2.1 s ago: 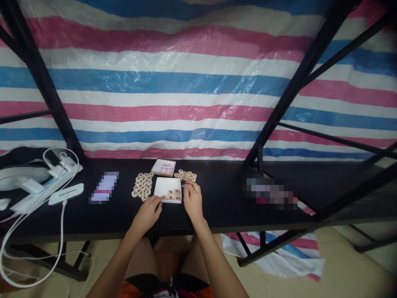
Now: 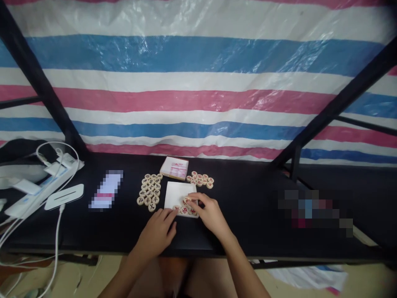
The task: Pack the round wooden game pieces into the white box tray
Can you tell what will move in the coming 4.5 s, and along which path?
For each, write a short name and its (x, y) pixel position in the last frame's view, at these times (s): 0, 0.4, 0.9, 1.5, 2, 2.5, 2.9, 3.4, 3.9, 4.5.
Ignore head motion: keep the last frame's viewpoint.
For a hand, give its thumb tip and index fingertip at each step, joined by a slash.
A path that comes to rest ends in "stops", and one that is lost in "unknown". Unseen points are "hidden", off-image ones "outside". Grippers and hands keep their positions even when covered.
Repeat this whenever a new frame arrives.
round wooden piece with red character: (187, 199) (179, 202) (179, 206) hidden hidden hidden hidden hidden hidden hidden
round wooden piece with red character: (210, 185) (210, 185) (210, 185) (210, 188) (193, 192) (173, 207) hidden hidden hidden hidden
round wooden piece with red character: hidden hidden hidden hidden hidden hidden hidden hidden (200, 187) (192, 197)
left hand: (174, 223)/(180, 212) (174, 224)/(180, 213) (173, 223)/(179, 212) (172, 222)/(178, 211) (168, 216)/(171, 213) (170, 217)/(173, 213) (169, 217)/(173, 214) (169, 217)/(174, 215) (170, 218)/(174, 211) (167, 217)/(167, 222)
right hand: (190, 201)/(187, 197) (181, 198)/(181, 202) (182, 202)/(180, 206) (211, 194)/(210, 188) (197, 196)/(195, 193) (178, 215)/(170, 214) (190, 204)/(187, 203) (208, 196)/(205, 187) (201, 196)/(197, 185) (192, 198)/(191, 198)

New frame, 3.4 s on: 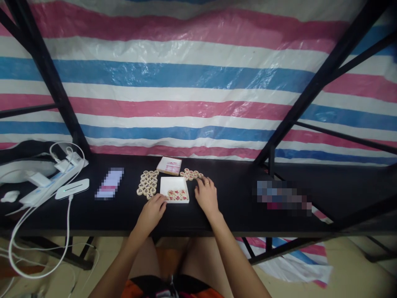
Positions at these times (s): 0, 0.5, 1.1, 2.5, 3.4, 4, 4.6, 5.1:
round wooden piece with red character: hidden (190, 180) (184, 186) hidden hidden hidden hidden hidden
round wooden piece with red character: hidden hidden hidden hidden (194, 178) (195, 181) (178, 186) (177, 188)
right hand: (197, 186)/(195, 179) (192, 187)/(188, 178) (183, 187)/(183, 187) (186, 184)/(184, 183) (195, 184)/(192, 178) (196, 183)/(195, 182) (177, 190)/(175, 187) (191, 186)/(185, 176)

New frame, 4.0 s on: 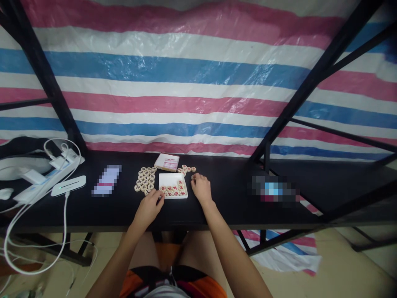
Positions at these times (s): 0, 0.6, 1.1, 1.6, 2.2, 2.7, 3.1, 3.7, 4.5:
round wooden piece with red character: (193, 177) (176, 182) stops
round wooden piece with red character: hidden hidden (185, 171) (188, 176) (169, 185) stops
round wooden piece with red character: hidden hidden (180, 170) (180, 170) (180, 170) (180, 170) (186, 175) (163, 183) (162, 185)
right hand: (194, 179)/(193, 178) (175, 186)/(173, 183) (189, 182)/(183, 172) (189, 179)/(188, 178) (173, 183)/(169, 183) (182, 173)/(178, 174) (187, 177)/(183, 178) (162, 182)/(161, 181) (197, 175)/(196, 171)

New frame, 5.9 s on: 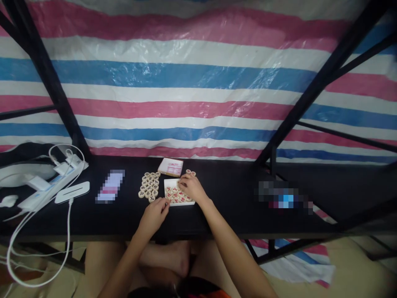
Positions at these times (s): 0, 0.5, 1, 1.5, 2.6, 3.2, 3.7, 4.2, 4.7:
round wooden piece with red character: hidden hidden (193, 175) (195, 177) (181, 183) (181, 184) (181, 185) hidden hidden
round wooden piece with red character: hidden hidden hidden (190, 176) hidden hidden (193, 179) (176, 183) (178, 186)
right hand: (181, 183)/(180, 186) (185, 181)/(184, 185) (194, 178)/(188, 175) (196, 179)/(195, 173) (182, 185)/(181, 185) (183, 185)/(180, 186) (194, 180)/(192, 179) (175, 185)/(174, 184) (178, 186)/(180, 191)

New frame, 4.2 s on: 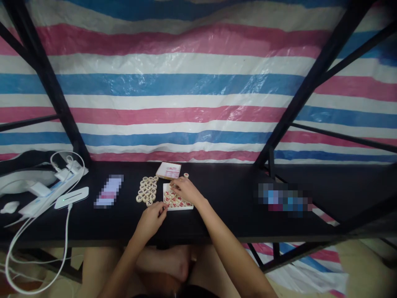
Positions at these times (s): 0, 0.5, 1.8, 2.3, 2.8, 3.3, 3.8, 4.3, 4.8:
round wooden piece with red character: (186, 175) (186, 175) (168, 188) (168, 188) (168, 188) (168, 188) hidden hidden hidden
round wooden piece with black character: (149, 203) (149, 203) (149, 203) (149, 202) (152, 206) (153, 207) (184, 202) (190, 202) (190, 202)
left hand: (165, 209)/(167, 211) (165, 209)/(167, 210) (165, 209)/(167, 212) (152, 209)/(153, 203) (152, 209)/(155, 206) (153, 210)/(157, 206) (183, 206)/(186, 209) (161, 199)/(164, 196) (154, 204)/(155, 202)
right hand: (171, 189)/(170, 188) (174, 190)/(176, 195) (166, 189)/(166, 189) (195, 184)/(192, 184) (192, 186)/(188, 188) (183, 175)/(180, 175) (190, 187)/(187, 187) stops

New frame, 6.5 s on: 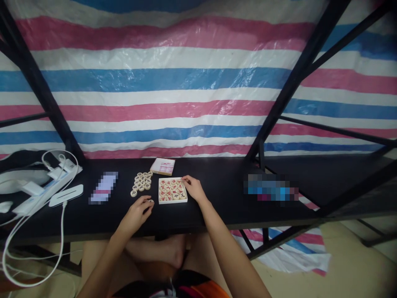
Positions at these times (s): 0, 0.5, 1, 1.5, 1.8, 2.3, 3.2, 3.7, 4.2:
round wooden piece with black character: (151, 201) (170, 195) (167, 194) (167, 194) (167, 194) (167, 194) (167, 194) (167, 194) hidden
round wooden piece with black character: (133, 193) (133, 193) (135, 193) (160, 193) (160, 194) (160, 195) (160, 195) (160, 195) hidden
round wooden piece with black character: hidden hidden hidden (135, 188) (135, 188) (134, 188) (161, 187) (160, 189) hidden
round wooden piece with black character: hidden hidden hidden (142, 187) (142, 187) (142, 187) (141, 188) (141, 188) (168, 187)
left hand: (150, 207)/(155, 206) (174, 199)/(176, 202) (136, 195)/(136, 191) (162, 194)/(163, 195) (162, 197)/(163, 197) (135, 190)/(134, 187) (161, 190)/(164, 190) (142, 191)/(144, 188) (168, 189)/(174, 189)

